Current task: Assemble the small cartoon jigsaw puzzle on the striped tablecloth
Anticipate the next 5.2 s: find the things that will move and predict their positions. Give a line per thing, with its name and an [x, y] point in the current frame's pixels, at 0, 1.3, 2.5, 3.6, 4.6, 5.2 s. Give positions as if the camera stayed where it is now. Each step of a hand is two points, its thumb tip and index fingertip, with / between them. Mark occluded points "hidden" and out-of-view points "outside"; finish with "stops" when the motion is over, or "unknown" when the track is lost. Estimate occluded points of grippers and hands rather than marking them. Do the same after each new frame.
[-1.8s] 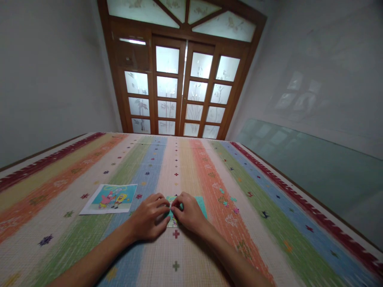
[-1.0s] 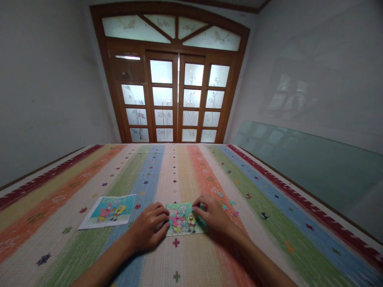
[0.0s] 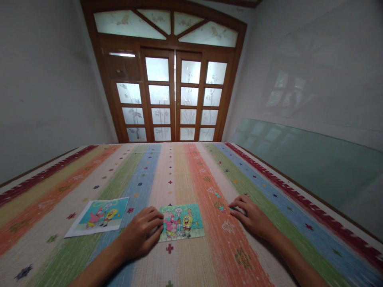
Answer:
turquoise puzzle piece: hidden [223, 210] [194, 216] [197, 214] [194, 219] [193, 212]
right hand: [231, 210]/[230, 211] [225, 209]/[221, 209] [198, 219]/[192, 216] [201, 217]/[191, 214] [196, 222]/[192, 217] [193, 214]/[191, 212]

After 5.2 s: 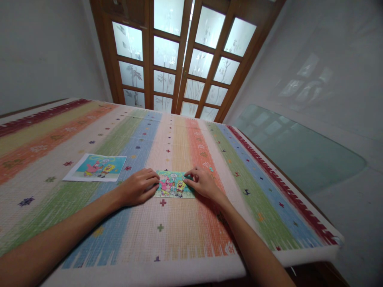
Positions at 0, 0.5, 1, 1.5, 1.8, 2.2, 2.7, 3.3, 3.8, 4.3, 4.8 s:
pink puzzle piece: hidden hidden hidden hidden [206, 184] [206, 184] [205, 184] [169, 187] stops
right hand: [186, 180]/[185, 179] [186, 180]/[183, 179] [185, 179]/[183, 179] [186, 181]/[182, 181] [217, 171]/[211, 169] [212, 183]/[208, 179] [206, 186]/[205, 186] [172, 188]/[169, 188] [169, 186]/[167, 186] [168, 185]/[167, 187] [171, 190]/[167, 190]

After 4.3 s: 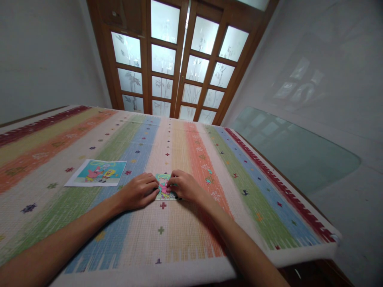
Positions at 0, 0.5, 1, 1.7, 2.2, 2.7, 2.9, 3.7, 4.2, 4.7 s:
turquoise patterned puzzle piece: [208, 181] [208, 181] [208, 181] [209, 181] [162, 179] [161, 179] [161, 180] [162, 181] [166, 181] [166, 179]
right hand: [168, 188]/[166, 190] [171, 193]/[167, 194] [208, 183]/[207, 180] [208, 184]/[208, 181] [166, 181]/[162, 182] [164, 180]/[159, 180] [164, 183]/[160, 181] [168, 185]/[161, 183] [167, 182]/[167, 182] [167, 182]/[166, 181]

